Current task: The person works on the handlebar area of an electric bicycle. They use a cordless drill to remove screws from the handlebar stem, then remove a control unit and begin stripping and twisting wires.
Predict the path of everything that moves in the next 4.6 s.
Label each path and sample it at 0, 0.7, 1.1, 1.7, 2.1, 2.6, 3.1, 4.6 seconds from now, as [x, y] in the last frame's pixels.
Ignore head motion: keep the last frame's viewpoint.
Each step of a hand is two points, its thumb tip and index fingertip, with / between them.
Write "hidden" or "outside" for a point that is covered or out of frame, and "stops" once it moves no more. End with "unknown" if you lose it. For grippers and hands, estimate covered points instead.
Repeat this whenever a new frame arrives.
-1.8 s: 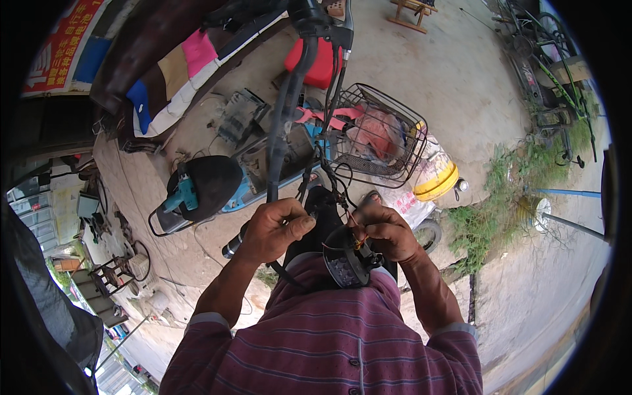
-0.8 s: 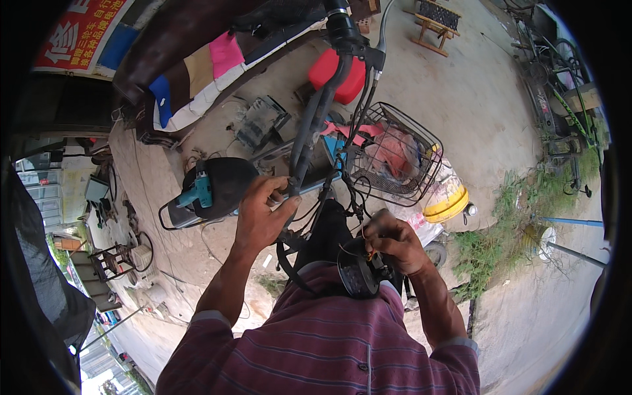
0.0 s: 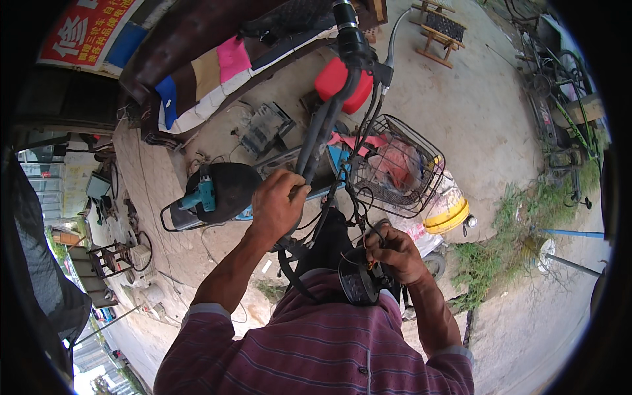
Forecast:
left hand: [306, 188]/[302, 182] [311, 182]/[303, 183] [311, 191]/[295, 191] [357, 258]/[358, 249] [361, 252]/[360, 249] [342, 262]/[337, 257] [344, 260]/[337, 256] [361, 262]/[353, 252]
right hand: [374, 252]/[369, 244] [382, 249]/[378, 240] [379, 249]/[374, 241] [372, 255]/[367, 240] [366, 262]/[366, 239] [352, 264]/[351, 258] [350, 264]/[348, 259] [378, 260]/[376, 255]

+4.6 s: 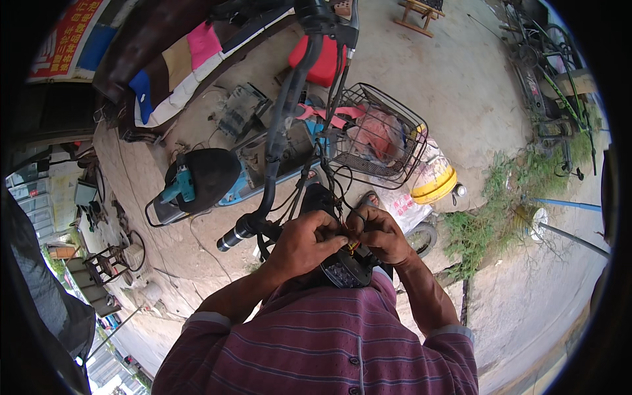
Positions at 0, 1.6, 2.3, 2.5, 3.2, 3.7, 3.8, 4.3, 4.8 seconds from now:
left hand: [343, 241]/[335, 230] [338, 234]/[344, 215] [338, 239]/[343, 221] [338, 236]/[343, 223] [334, 237]/[330, 235] [330, 238]/[330, 238] [330, 238]/[331, 233] [330, 238]/[328, 235] [328, 238]/[324, 237]
right hand: [361, 237]/[359, 232] [350, 244]/[354, 228] [350, 238]/[356, 226] [348, 240]/[354, 228] [341, 244]/[348, 234] [341, 245]/[347, 233] [342, 245]/[348, 232] [337, 247]/[345, 236] [340, 249]/[347, 237]

